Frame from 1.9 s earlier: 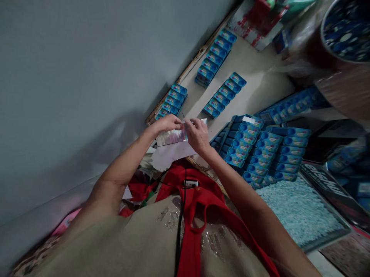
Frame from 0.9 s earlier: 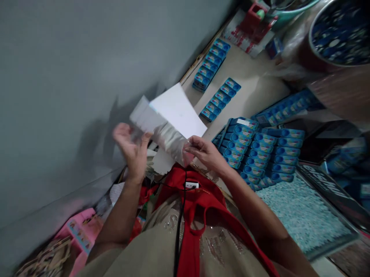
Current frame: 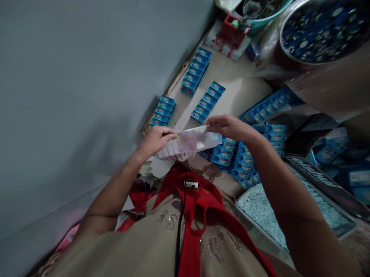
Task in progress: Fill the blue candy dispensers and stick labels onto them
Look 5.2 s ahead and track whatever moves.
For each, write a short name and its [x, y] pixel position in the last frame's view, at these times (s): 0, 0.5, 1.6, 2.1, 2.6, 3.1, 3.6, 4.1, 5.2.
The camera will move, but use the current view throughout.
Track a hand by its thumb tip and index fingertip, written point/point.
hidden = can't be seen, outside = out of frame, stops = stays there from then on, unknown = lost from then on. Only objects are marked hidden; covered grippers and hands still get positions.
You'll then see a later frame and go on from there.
holographic label sheet: [190, 143] [176, 128] [173, 127] [172, 129] [174, 129] [176, 131] [174, 131] [173, 131] [179, 117]
left hand: [177, 136]/[177, 138] [165, 119]/[167, 124] [162, 118]/[165, 122] [164, 119]/[167, 122] [163, 119]/[167, 123] [169, 119]/[172, 123] [169, 119]/[172, 123] [170, 119]/[172, 123] [177, 103]/[177, 97]
right hand: [205, 130]/[205, 133] [168, 127]/[161, 118] [169, 128]/[164, 123] [169, 121]/[165, 109] [171, 133]/[165, 126] [175, 124]/[170, 120] [174, 123]/[170, 119] [174, 123]/[175, 126] [223, 143]/[224, 149]

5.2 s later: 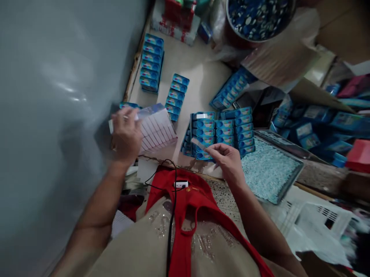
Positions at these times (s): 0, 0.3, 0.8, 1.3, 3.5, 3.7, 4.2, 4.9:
holographic label sheet: [150, 129] [147, 130] [147, 130] [147, 130] [151, 131] [150, 132] [152, 139] [152, 136]
holographic label strip: [198, 143] [206, 143] [205, 139] [200, 124] stops
holographic label strip: hidden [218, 164] [218, 153] [208, 137] [201, 134] stops
left hand: [142, 118]/[139, 109] [207, 144]/[201, 137] [203, 137]/[196, 138] [197, 122]/[191, 126] [156, 126]/[146, 118] [137, 129]/[133, 123] [146, 151]/[148, 146] [146, 127]/[150, 129]
right hand: [205, 148]/[206, 152] [210, 146]/[211, 149] [211, 136]/[212, 140] [207, 122]/[208, 126] [207, 129]/[217, 131] [197, 129]/[203, 128] [159, 136]/[160, 133] [152, 126]/[148, 122]

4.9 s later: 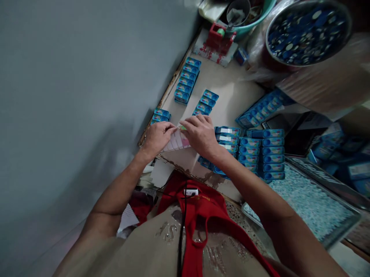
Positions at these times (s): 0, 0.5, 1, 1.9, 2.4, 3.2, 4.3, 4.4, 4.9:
holographic label sheet: [178, 137] [182, 132] [171, 124] [173, 126] [173, 126] [172, 130] [176, 135] [174, 133] [175, 131]
holographic label strip: hidden hidden [213, 151] [224, 152] [221, 151] hidden hidden hidden hidden
left hand: [176, 129]/[178, 131] [171, 128]/[173, 131] [158, 104]/[154, 96] [223, 149]/[216, 152] [219, 149]/[214, 150] [169, 110]/[166, 112] [173, 118]/[174, 120] [173, 115]/[174, 118] [170, 118]/[170, 120]
right hand: [181, 128]/[178, 125] [183, 139]/[180, 139] [219, 155]/[221, 158] [233, 152]/[233, 155] [230, 150]/[233, 154] [196, 128]/[196, 131] [182, 114]/[180, 113] [178, 115]/[174, 112] [178, 125]/[176, 125]

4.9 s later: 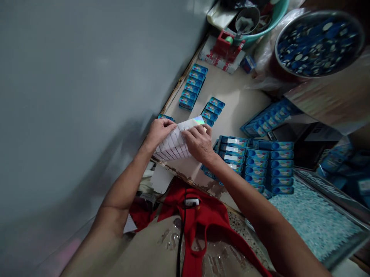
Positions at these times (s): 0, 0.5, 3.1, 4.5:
holographic label strip: hidden [207, 155] [230, 169] [230, 169]
left hand: [176, 126]/[177, 128] [193, 132]/[192, 130] [225, 177]/[218, 178] [190, 116]/[193, 120]
right hand: [185, 134]/[182, 134] [213, 153]/[214, 157] unknown

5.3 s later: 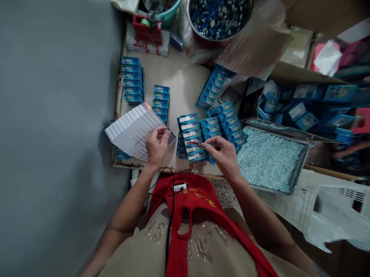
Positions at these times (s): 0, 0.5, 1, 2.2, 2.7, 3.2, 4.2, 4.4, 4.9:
stack of blue candy dispenser cards: [191, 138] [191, 138] [191, 138] [187, 139] [185, 129] [188, 74] [185, 81] stops
stack of blue candy dispenser cards: [180, 148] [180, 148] [180, 148] [180, 148] [180, 148] [180, 148] [192, 136] [193, 145] [189, 161]
holographic label strip: [188, 126] [188, 126] [188, 126] [183, 128] [185, 116] [190, 62] [185, 68] stops
holographic label strip: [190, 134] [190, 134] [190, 134] [185, 135] [185, 122] [188, 67] [184, 75] stops
holographic label strip: [191, 142] [191, 142] [191, 142] [187, 142] [184, 129] [187, 74] [183, 82] stops
holographic label strip: [193, 149] [193, 149] [193, 149] [188, 150] [183, 138] [185, 80] [182, 88] stops
holographic label strip: [195, 157] [195, 157] [195, 157] [190, 158] [180, 149] [182, 90] [181, 95] stops
holographic label strip: [197, 144] [218, 148] [242, 132] [222, 123] [230, 118] [228, 118] [224, 142] [230, 146] [193, 140]
holographic label strip: hidden hidden hidden [251, 146] [257, 142] [246, 141] [246, 163] [235, 163] [212, 164]
left hand: [168, 133]/[166, 131] [180, 157]/[179, 154] [175, 127]/[170, 123] [184, 148]/[190, 145] [177, 141]/[182, 139] [176, 86]/[182, 85] [194, 144]/[186, 134] [189, 153]/[185, 140] [161, 170]/[160, 172]
right hand: [201, 144]/[204, 147] [227, 150]/[229, 152] [254, 136]/[253, 141] [235, 124]/[240, 132] [240, 119]/[244, 130] [236, 119]/[236, 127] [236, 144]/[235, 147] [242, 149]/[240, 152] [203, 143]/[201, 146]

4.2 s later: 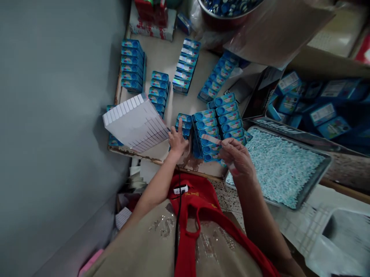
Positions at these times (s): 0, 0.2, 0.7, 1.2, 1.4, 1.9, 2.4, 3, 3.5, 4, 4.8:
stack of blue candy dispenser cards: [184, 129] [182, 139] [165, 154] [167, 149] [166, 145] [164, 144] [179, 148] stops
holographic label strip: [212, 139] [221, 145] [172, 132] [169, 127] [172, 119] [170, 142] [181, 167] [174, 147] [172, 134] [175, 131] [171, 134]
holographic label strip: [231, 166] [218, 165] [190, 161] [176, 140] [175, 133] [181, 157] [187, 184] [178, 161] [177, 147] [177, 145] [172, 145]
left hand: [188, 139]/[182, 127] [182, 148]/[180, 134] [151, 161]/[150, 162] [155, 150]/[163, 150] [157, 148]/[156, 148] [158, 149]/[149, 134] [185, 138]/[185, 133] [167, 134]/[170, 130] [171, 130]/[168, 133] [173, 128]/[170, 131] [167, 143]/[168, 146]
right hand: [223, 143]/[225, 147] [231, 150]/[231, 153] [181, 137]/[183, 140] [171, 126]/[176, 128] [175, 121]/[180, 123] [172, 143]/[178, 145] [185, 169]/[188, 171] [176, 149]/[180, 151] [175, 133]/[178, 136] [179, 130]/[182, 132] [174, 135]/[180, 136]

